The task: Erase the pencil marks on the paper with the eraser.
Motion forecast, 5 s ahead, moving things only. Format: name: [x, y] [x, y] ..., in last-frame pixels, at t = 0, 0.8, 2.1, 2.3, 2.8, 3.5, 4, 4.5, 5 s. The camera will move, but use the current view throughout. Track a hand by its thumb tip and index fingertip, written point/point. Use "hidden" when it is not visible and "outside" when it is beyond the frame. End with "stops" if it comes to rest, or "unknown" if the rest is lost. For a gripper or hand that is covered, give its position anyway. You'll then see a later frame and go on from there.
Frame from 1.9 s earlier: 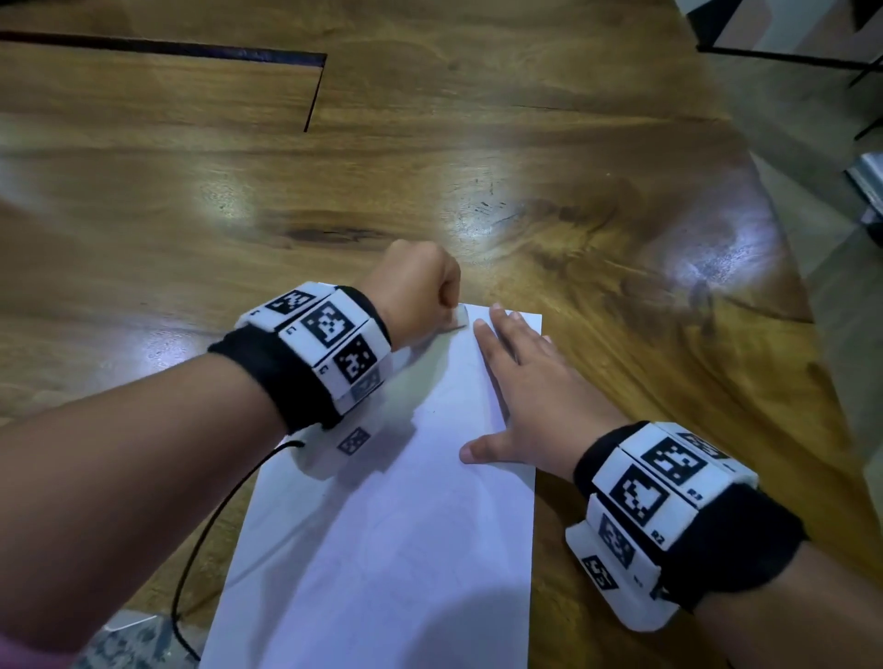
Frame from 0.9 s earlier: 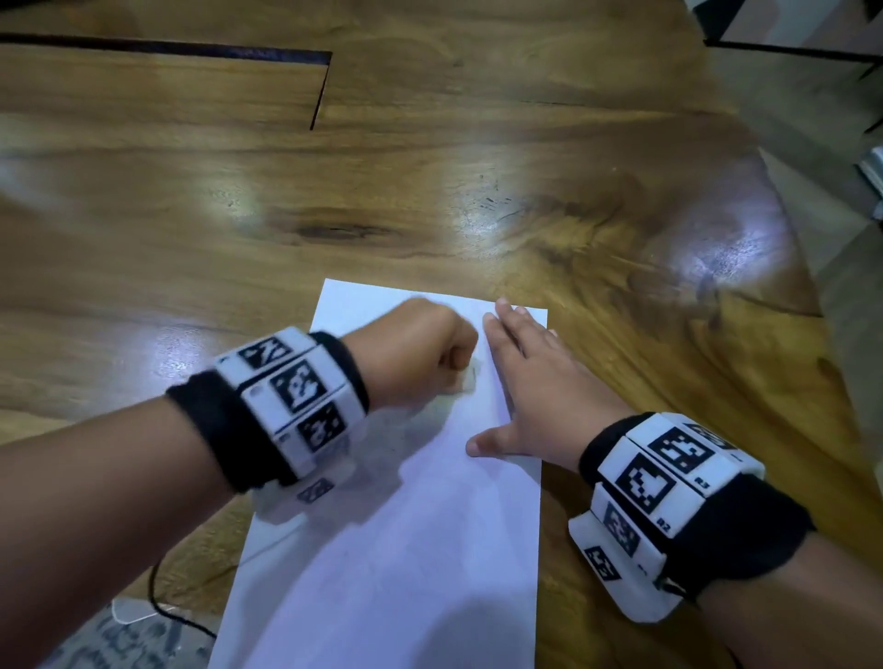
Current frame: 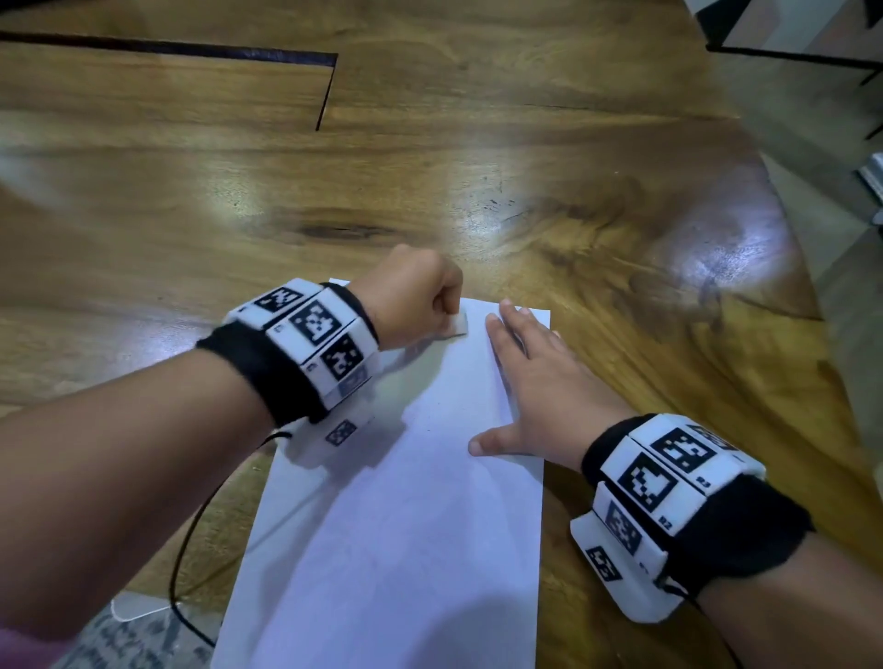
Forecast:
small white eraser: [457, 324] [444, 431] [492, 357] [499, 370] [496, 429] [475, 321] [465, 428] [498, 347] [508, 412]
left hand: [450, 320]/[452, 318] [436, 424]/[421, 428] [488, 351]/[489, 347] [492, 366]/[489, 368] [489, 413]/[483, 420] [474, 317]/[470, 317] [454, 417]/[444, 423] [497, 338]/[498, 333] [509, 398]/[496, 407]
right hand: [458, 444]/[488, 305] [459, 443]/[491, 307] [481, 446]/[508, 310] [480, 445]/[508, 309] [479, 449]/[507, 309] [478, 452]/[508, 309] [521, 427]/[500, 309] [518, 419]/[489, 310] [519, 419]/[487, 308]

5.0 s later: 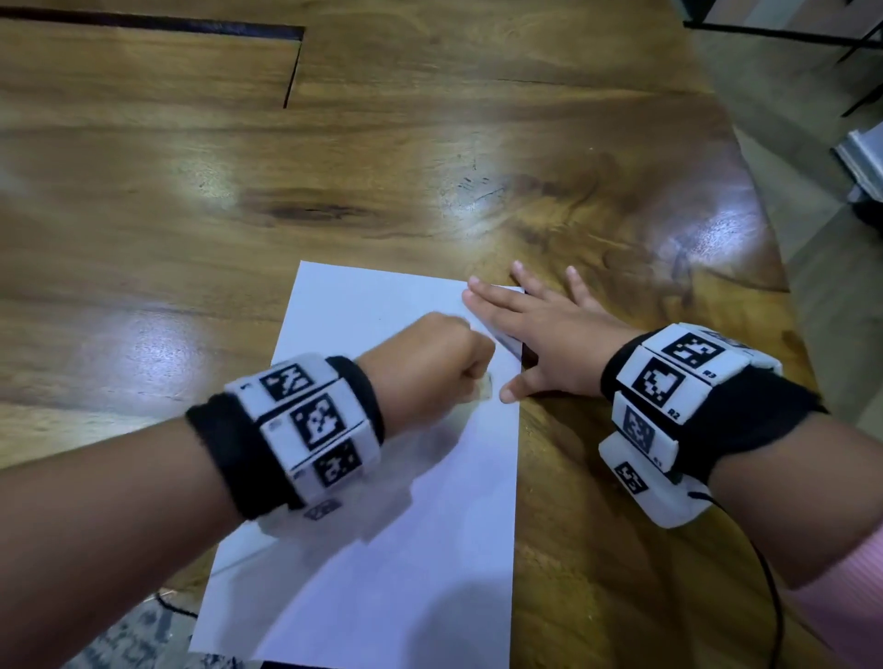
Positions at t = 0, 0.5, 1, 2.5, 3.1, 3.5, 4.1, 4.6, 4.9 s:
small white eraser: [481, 389] [473, 436] [468, 477] [447, 507] [433, 374] [425, 509] [446, 424] [463, 419] [437, 507]
left hand: [482, 375]/[469, 384] [467, 428]/[451, 438] [449, 475]/[435, 488] [436, 500]/[419, 507] [425, 368]/[427, 363] [412, 500]/[403, 507] [444, 416]/[439, 420] [457, 403]/[455, 410] [422, 488]/[423, 501]
right hand: [494, 396]/[461, 287] [495, 397]/[461, 286] [496, 395]/[463, 286] [495, 395]/[464, 287] [470, 394]/[426, 303] stops

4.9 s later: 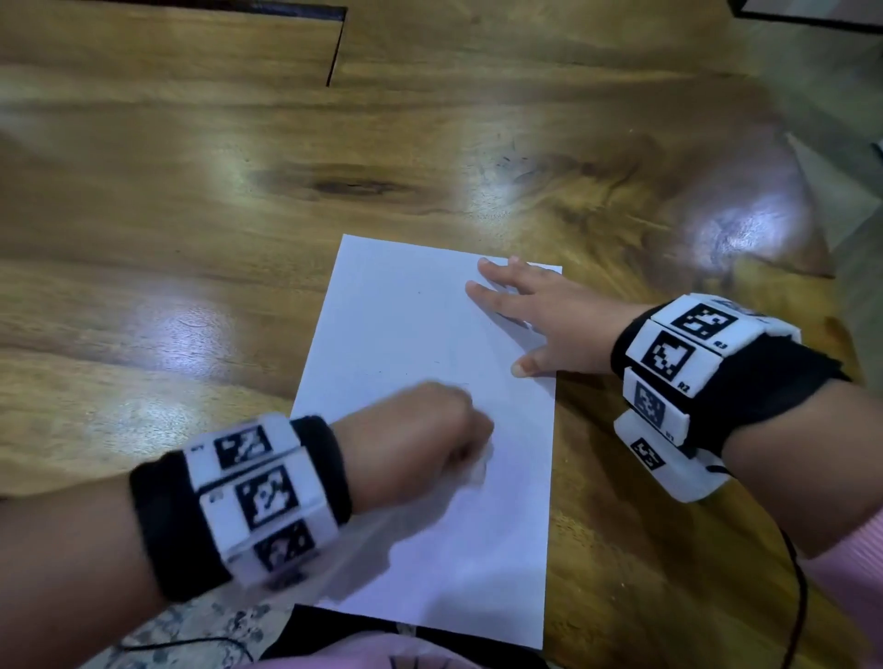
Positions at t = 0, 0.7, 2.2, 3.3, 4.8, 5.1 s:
small white eraser: [476, 470] [466, 345] [495, 408] [440, 382] [458, 420] [467, 391]
left hand: [461, 453]/[463, 464] [463, 335]/[458, 339] [486, 395]/[481, 405] [430, 380]/[430, 380] [451, 412]/[435, 420] [466, 381]/[454, 387]
right hand: [508, 366]/[465, 277] [505, 368]/[457, 287] [507, 366]/[457, 286] [476, 383]/[439, 291] stops

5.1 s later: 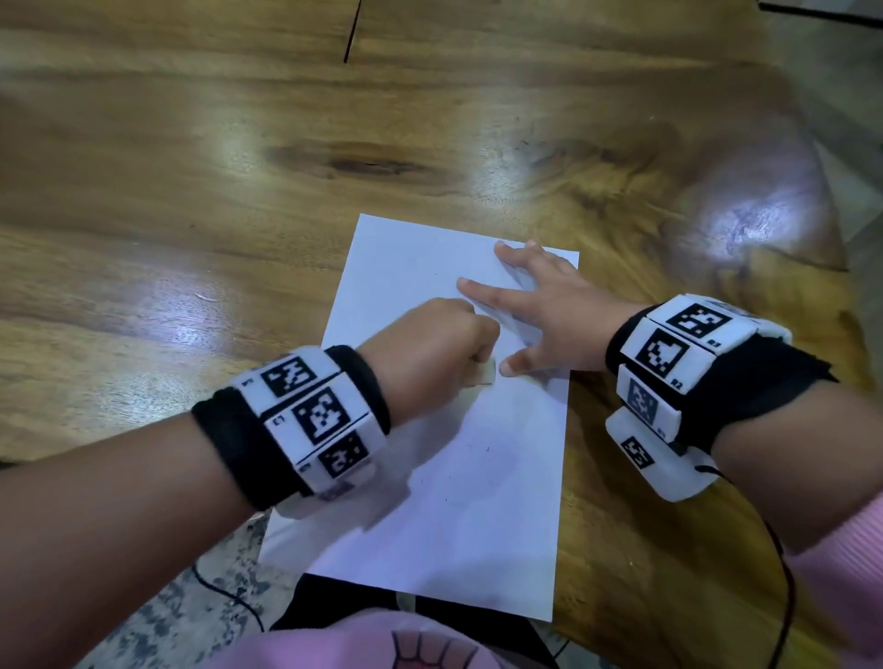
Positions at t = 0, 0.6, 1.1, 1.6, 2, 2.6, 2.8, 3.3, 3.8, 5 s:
small white eraser: [483, 372] [460, 439] [405, 421] [425, 396] [437, 336] [444, 318] [506, 331] [490, 367] [517, 357] [477, 382]
white sheet of paper: [437, 393] [437, 393] [443, 386] [445, 383] [459, 329] stops
left hand: [482, 363]/[470, 367] [451, 432]/[441, 437] [418, 423]/[408, 406] [433, 395]/[418, 391] [447, 337]/[436, 322] [458, 317]/[446, 304] [507, 326]/[508, 310] [478, 362]/[479, 363] [512, 348]/[508, 352] [475, 380]/[470, 375]
right hand: [490, 364]/[455, 272] [495, 363]/[458, 272] [515, 344]/[558, 221] [523, 296]/[530, 228] [548, 228]/[556, 187] [513, 330]/[506, 226] [512, 330]/[503, 226] [518, 326]/[504, 225] [512, 328]/[495, 228] [516, 331]/[497, 229]

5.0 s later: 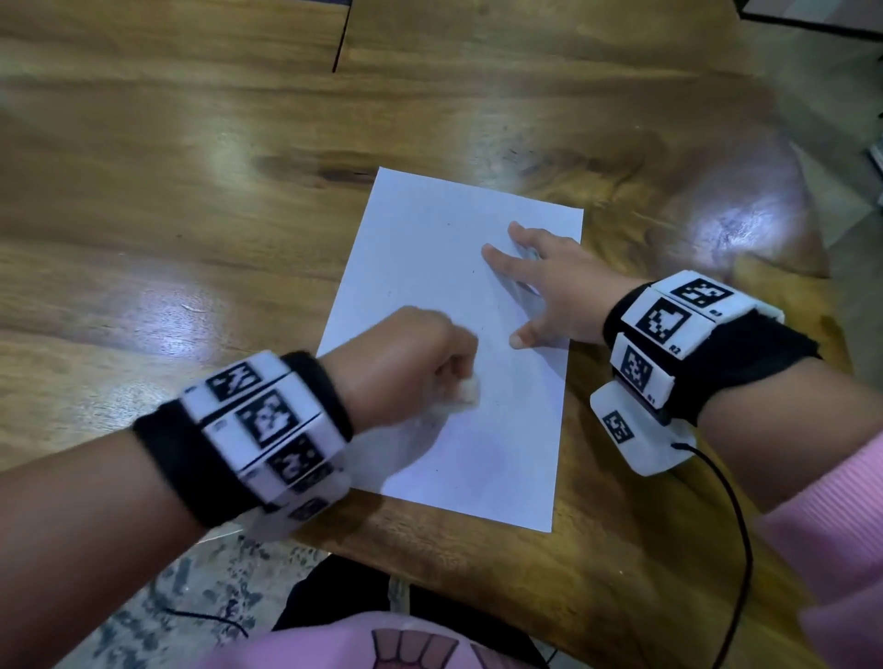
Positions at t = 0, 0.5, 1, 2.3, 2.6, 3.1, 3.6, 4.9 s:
small white eraser: [466, 392] [497, 365] [507, 353] [439, 413] [464, 311] [451, 359] [431, 429] [459, 408]
left hand: [465, 390]/[460, 384] [494, 357]/[488, 356] [507, 335]/[504, 336] [423, 404]/[418, 407] [463, 301]/[460, 299] [442, 350]/[435, 354] [425, 429]/[412, 430] [456, 400]/[436, 407]
right hand: [506, 340]/[486, 238] [504, 339]/[484, 240] [505, 337]/[483, 240] [488, 334]/[477, 239] stops

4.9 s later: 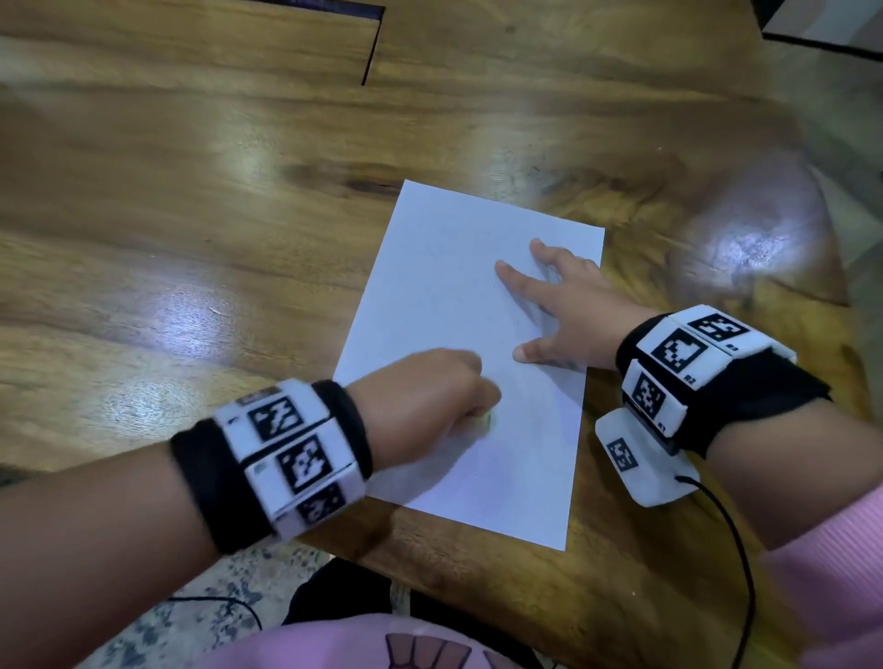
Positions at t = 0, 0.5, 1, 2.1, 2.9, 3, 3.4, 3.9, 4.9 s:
small white eraser: [479, 422] [440, 390] [442, 362] [459, 332] [448, 359] [447, 375] [450, 361] [469, 380] [475, 481]
left hand: [476, 414]/[456, 420] [434, 389]/[432, 385] [444, 357]/[432, 359] [463, 325]/[459, 322] [454, 357]/[449, 354] [457, 371]/[440, 370] [458, 356]/[449, 354] [469, 379]/[462, 379] [465, 458]/[470, 467]
right hand: [508, 350]/[497, 256] [498, 352]/[483, 266] [483, 375]/[470, 270] [481, 375]/[452, 287] stops

